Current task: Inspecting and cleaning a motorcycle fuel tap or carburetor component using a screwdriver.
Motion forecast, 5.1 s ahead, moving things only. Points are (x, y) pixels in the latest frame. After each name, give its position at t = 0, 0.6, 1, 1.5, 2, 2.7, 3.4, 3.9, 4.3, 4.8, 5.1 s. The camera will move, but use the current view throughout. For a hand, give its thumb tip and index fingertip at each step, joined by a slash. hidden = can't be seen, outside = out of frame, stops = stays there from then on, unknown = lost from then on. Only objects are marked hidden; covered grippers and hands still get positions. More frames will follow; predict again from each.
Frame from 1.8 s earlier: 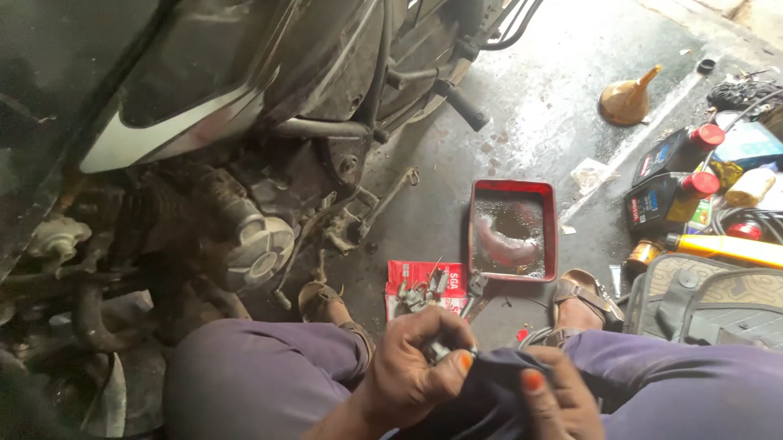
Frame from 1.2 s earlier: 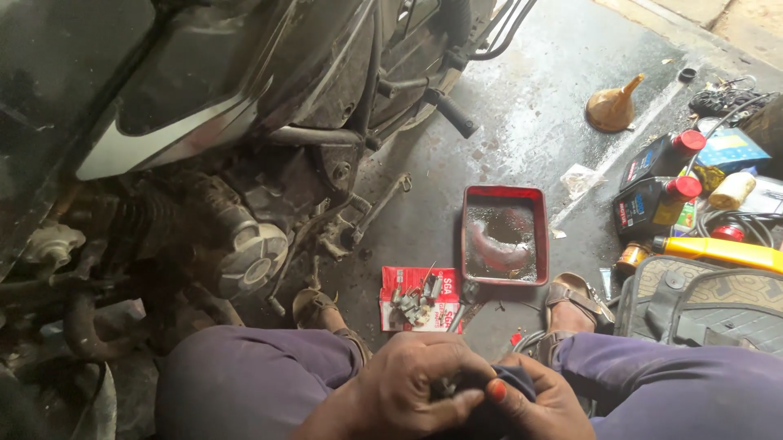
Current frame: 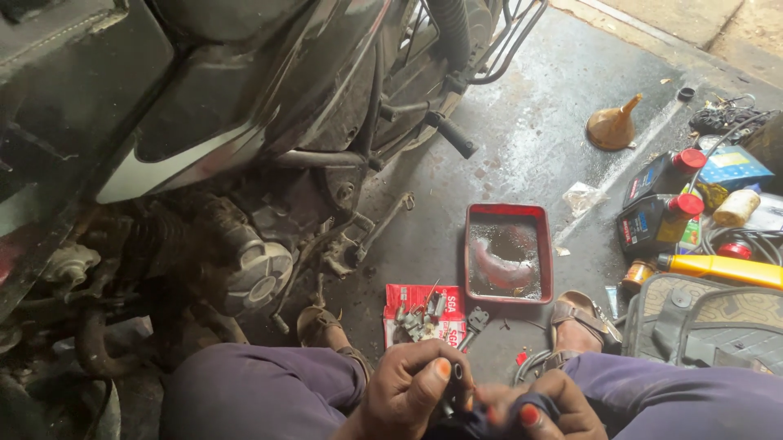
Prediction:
small grey metal motorcycle component: (454, 381) (435, 388) (433, 393) (437, 391) hidden hidden (452, 401) hidden hidden hidden hidden
dark blue cloth: (514, 418) (479, 422) (467, 427) (467, 424) (473, 425) (471, 430) (493, 427) (474, 434) (489, 428) (473, 431) (476, 434)
left hand: (446, 366)/(465, 384) (462, 405)/(473, 387) (464, 401)/(473, 393) (474, 389)/(476, 389) (477, 388)/(476, 396) (482, 398)/(471, 415) (481, 406)/(467, 407) (480, 401)/(456, 413) (482, 408)/(466, 410) (478, 401)/(450, 412) (485, 407)/(459, 410)
right hand: (528, 407)/(530, 408) (509, 399)/(508, 391) (493, 406)/(496, 387) (497, 407)/(505, 386) (484, 403)/(499, 392) (491, 418)/(499, 403) (488, 412)/(486, 405) (488, 418)/(489, 410) (489, 418)/(485, 417) (486, 413)/(492, 409) (485, 412)/(483, 408)

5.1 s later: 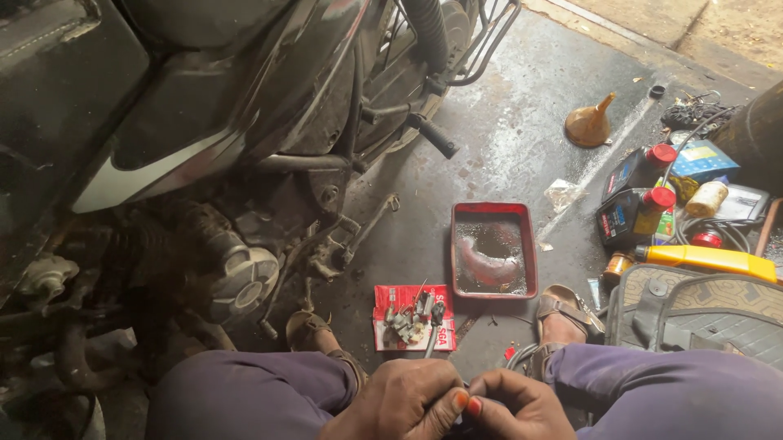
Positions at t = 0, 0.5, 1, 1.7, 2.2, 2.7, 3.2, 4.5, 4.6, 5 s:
left hand: (470, 398)/(447, 403) (463, 394)/(429, 407) (467, 408)/(443, 403) (459, 387)/(445, 389) (456, 396)/(450, 387) (459, 389)/(453, 386) (463, 391)/(456, 390) (463, 379)/(455, 386) (463, 378)/(457, 385) (466, 392)/(454, 384)
right hand: (475, 405)/(473, 401) (470, 410)/(478, 402) (475, 408)/(471, 409) (482, 395)/(482, 383) (482, 399)/(484, 385) (486, 397)/(488, 388) (484, 400)/(485, 387) (481, 398)/(482, 386) (483, 391)/(486, 382) (491, 390)/(486, 387)

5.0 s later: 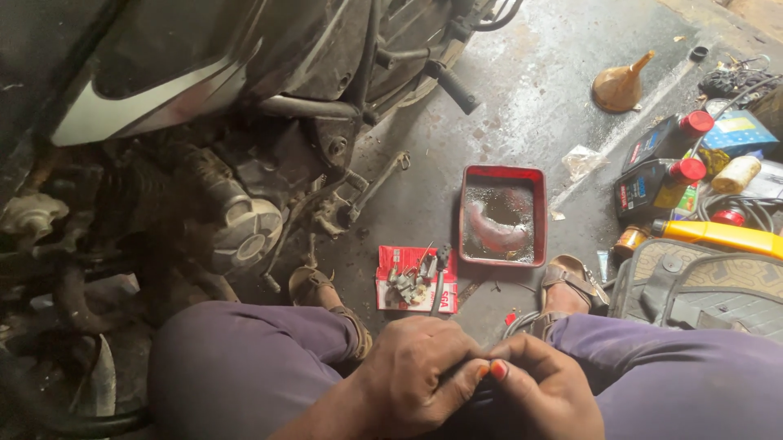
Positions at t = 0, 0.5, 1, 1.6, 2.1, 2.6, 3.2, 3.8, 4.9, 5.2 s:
small grey metal motorcycle component: hidden hidden hidden (468, 355) (460, 352) (464, 362) (451, 353) (455, 329) (466, 339) (457, 337)
dark blue cloth: (485, 408) (481, 406) (484, 412) (481, 390) (484, 375) (477, 387) (453, 397) (453, 397) (453, 397) (481, 403)
left hand: (484, 371)/(470, 362) (483, 361)/(473, 367) (485, 376)/(474, 367) (467, 341)/(462, 362) (459, 330)/(459, 362) (467, 340)/(462, 363) (442, 315)/(470, 326) (439, 314)/(461, 311) (454, 314)/(472, 342) (476, 343)/(476, 353)
right hand: (501, 370)/(494, 366) (495, 377)/(497, 365) (501, 371)/(496, 368) (508, 360)/(489, 350) (508, 360)/(504, 339) (499, 354)/(488, 344) (513, 361)/(510, 360) (503, 362)/(501, 352) (543, 349)/(534, 326) (507, 315)/(516, 301)

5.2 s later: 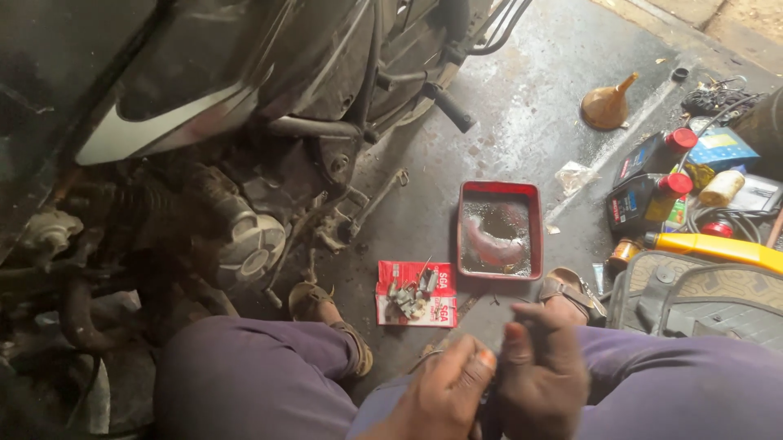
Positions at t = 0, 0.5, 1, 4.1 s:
dark blue cloth: (489, 413) (476, 381) (469, 396) hidden
left hand: (483, 355)/(482, 365) (436, 321)/(450, 340) (456, 337)/(451, 350) (428, 354)/(426, 331)
right hand: (511, 328)/(520, 313) (498, 361)/(505, 360) (479, 359)/(483, 346) (434, 346)/(437, 335)

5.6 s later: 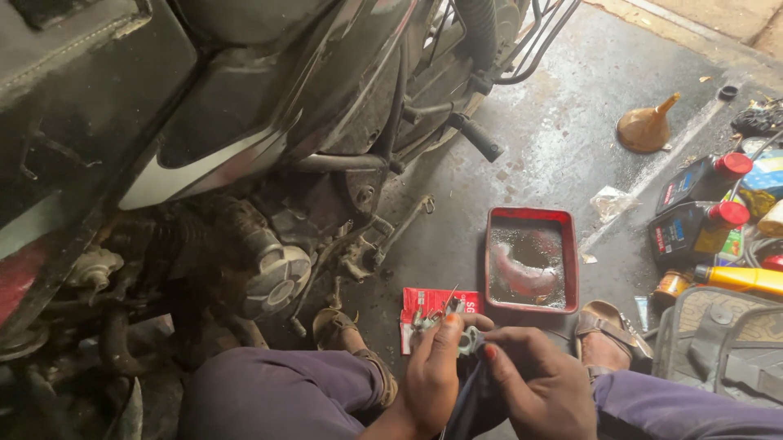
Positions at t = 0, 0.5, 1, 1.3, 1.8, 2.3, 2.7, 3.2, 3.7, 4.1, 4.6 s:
small grey metal motorcycle component: (469, 341) (446, 329) (457, 343) (468, 348) (473, 350) (475, 349) (474, 342) (476, 339) (474, 333) stops
dark blue cloth: (478, 398) (472, 387) (469, 397) (468, 403) (468, 406) (460, 412) (454, 408) (445, 410) (432, 419) (443, 405) (443, 406)
left hand: (448, 315)/(484, 331) (411, 296)/(463, 319) (425, 302)/(480, 346) (435, 310)/(479, 340) (448, 319)/(481, 346) (456, 320)/(474, 350) (452, 309)/(477, 344) (456, 303)/(462, 344) (453, 298)/(467, 345) (450, 292)/(467, 341) (452, 288)/(468, 337)
right hand: (485, 360)/(484, 346) (497, 373)/(492, 359) (527, 351)/(511, 337) (500, 362)/(488, 346) (495, 370)/(483, 353) (495, 369)/(487, 359) (489, 370)/(484, 355) (490, 362)/(493, 344) (481, 350)/(480, 342) (473, 350)/(475, 334) (479, 344)/(483, 332)

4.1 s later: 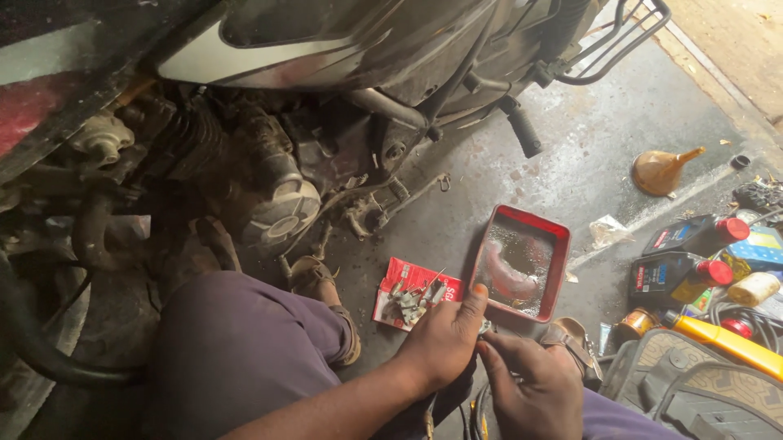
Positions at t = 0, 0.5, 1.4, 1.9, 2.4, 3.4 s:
left hand: (481, 289)/(478, 340) (485, 286)/(480, 337) (486, 291)/(487, 336) (488, 300)/(490, 337) (497, 309)/(489, 346) (479, 294)/(512, 320)
right hand: (483, 351)/(488, 336) (488, 347)/(493, 335) (498, 343)/(497, 330) (497, 348)/(499, 335) (501, 346)/(491, 340) (493, 347)/(494, 332)

